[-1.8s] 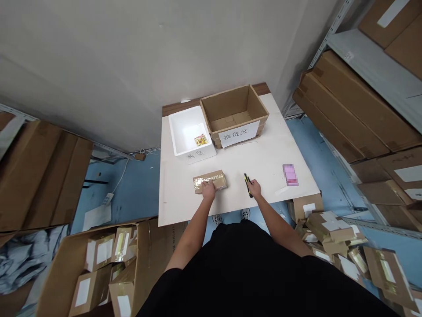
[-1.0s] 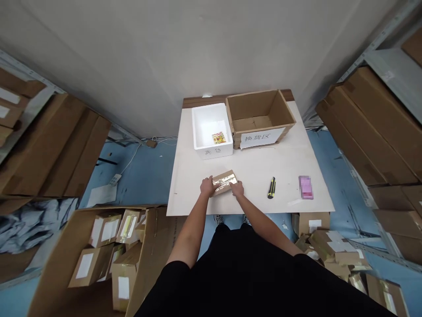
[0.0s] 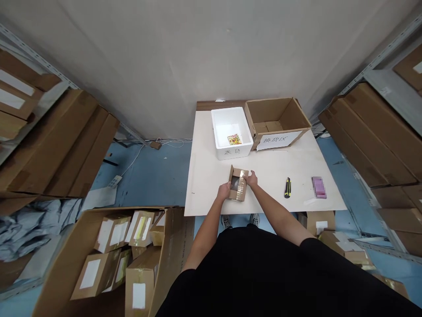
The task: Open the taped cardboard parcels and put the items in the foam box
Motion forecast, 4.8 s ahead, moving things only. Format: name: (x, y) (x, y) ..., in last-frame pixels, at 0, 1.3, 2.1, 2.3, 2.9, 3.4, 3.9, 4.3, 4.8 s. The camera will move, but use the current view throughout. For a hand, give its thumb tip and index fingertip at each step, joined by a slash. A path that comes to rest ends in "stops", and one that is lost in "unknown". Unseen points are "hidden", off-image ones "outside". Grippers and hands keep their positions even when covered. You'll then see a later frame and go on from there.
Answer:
small taped cardboard parcel: (238, 184) (237, 186) (224, 183) (223, 183) (222, 183) (215, 181) (211, 182) stops
flat yellow product packet: hidden (237, 194) hidden hidden hidden (240, 172) (243, 181) (242, 182) (245, 179)
clear plastic wrapping: hidden (235, 184) (221, 177) (222, 179) (220, 185) (245, 167) (253, 180) (255, 181) (257, 181)
left hand: (229, 182)/(230, 188) (235, 204)/(235, 200) (223, 200)/(224, 199) (221, 200)/(222, 200) (219, 199)/(219, 199) (209, 197)/(210, 197) (226, 190)/(227, 183) (246, 187)/(243, 185) (245, 180)/(241, 178)

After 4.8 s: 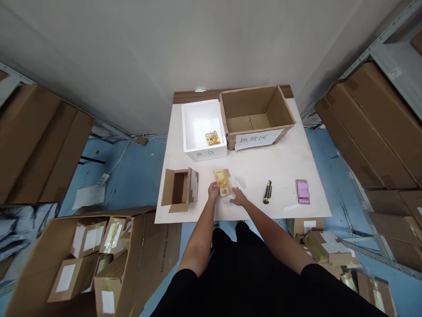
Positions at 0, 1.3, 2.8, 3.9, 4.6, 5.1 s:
small taped cardboard parcel: (180, 188) (180, 188) (180, 188) (180, 188) (184, 191) (192, 188)
flat yellow product packet: (224, 182) (219, 157) (211, 136) stops
clear plastic wrapping: (235, 186) (234, 188) (234, 188) (237, 198) (174, 184) (180, 190)
left hand: (220, 185)/(217, 183) (205, 179)/(204, 161) (197, 143)/(195, 134) (236, 201)/(235, 195) (175, 206)/(174, 194) (185, 207)/(187, 202)
right hand: (231, 201)/(233, 188) (227, 172)/(230, 156) (219, 144)/(220, 135) (240, 199)/(239, 192) (180, 180)/(181, 178) (181, 202)/(178, 198)

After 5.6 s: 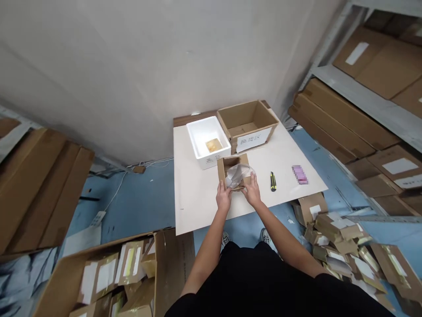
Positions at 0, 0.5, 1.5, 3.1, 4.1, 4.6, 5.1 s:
small taped cardboard parcel: (234, 173) (317, 179) hidden hidden hidden hidden hidden
clear plastic wrapping: (237, 176) (356, 183) hidden hidden hidden hidden hidden
left hand: (229, 192)/(231, 190) (316, 194)/(317, 194) (319, 189)/(323, 181) (154, 295)/(143, 305) outside outside outside
right hand: (243, 189)/(242, 186) (334, 202)/(331, 201) (334, 193)/(332, 184) (143, 282)/(132, 283) (160, 308)/(147, 304) outside (109, 302)/(74, 301)

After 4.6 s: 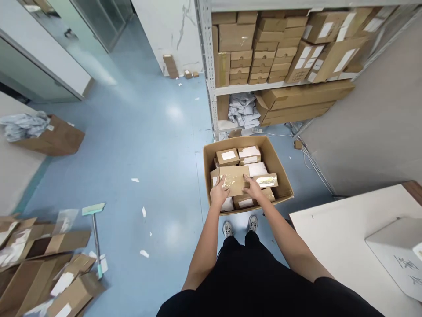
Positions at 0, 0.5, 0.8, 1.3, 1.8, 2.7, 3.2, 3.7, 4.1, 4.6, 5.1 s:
black and yellow utility knife: outside outside outside outside outside outside outside outside outside (401, 294) (407, 299)
larger taped cardboard parcel with white labels: (235, 180) (284, 175) (367, 218) (380, 271) (372, 275) (393, 290) (390, 305) (390, 311) (389, 309) (392, 315) (388, 311)
left hand: (228, 190)/(224, 175) (274, 185)/(276, 165) (343, 225)/(356, 203) (353, 277)/(367, 257) (332, 281)/(356, 280) (373, 297)/(388, 272) outside/(385, 287) outside/(387, 289) outside/(390, 294) outside/(389, 298) outside/(389, 296)
right hand: (243, 189)/(243, 175) (291, 189)/(302, 172) (361, 238)/(393, 229) (369, 297)/(406, 305) outside (381, 313)/(389, 310) outside outside outside (406, 307)/(408, 295) (407, 309)/(411, 297)

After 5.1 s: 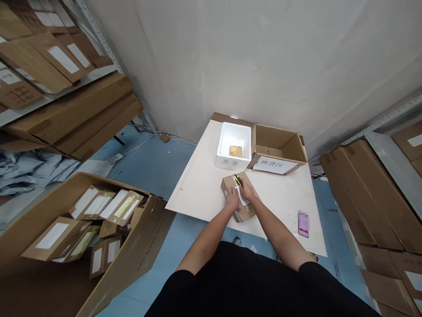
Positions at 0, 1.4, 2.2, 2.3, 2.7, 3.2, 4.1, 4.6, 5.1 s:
black and yellow utility knife: (239, 181) (240, 182) (247, 195) (251, 202) (267, 226) (269, 199) (266, 197) (265, 202) (264, 205)
left hand: (245, 215)/(237, 188) (244, 213)/(237, 188) (241, 213)/(237, 188) (240, 213)/(237, 188) (241, 212)/(237, 188) (246, 210)/(235, 192) (245, 214)/(252, 201) stops
right hand: (240, 187)/(239, 178) (241, 188)/(238, 180) (250, 205)/(246, 195) (254, 211)/(249, 203) (268, 232)/(263, 225) (257, 203)/(271, 197) (265, 199)/(267, 193) (266, 204)/(264, 199) (266, 209)/(263, 202)

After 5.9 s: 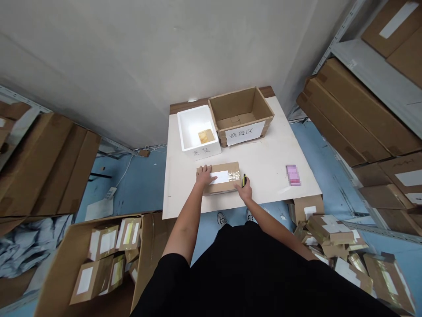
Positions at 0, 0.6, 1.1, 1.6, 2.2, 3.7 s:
black and yellow utility knife: (244, 180) (241, 156) (240, 164) (239, 160) (242, 175) (242, 177)
left hand: (218, 177)/(212, 166) (213, 193)/(216, 183) (218, 197)/(228, 178) (231, 190)/(218, 176) (233, 189)/(222, 176) (233, 189)/(222, 175)
right hand: (235, 184)/(247, 177) (232, 164)/(243, 153) (231, 178)/(241, 158) (236, 164)/(241, 155) (243, 179)/(241, 172) (241, 180)/(241, 174)

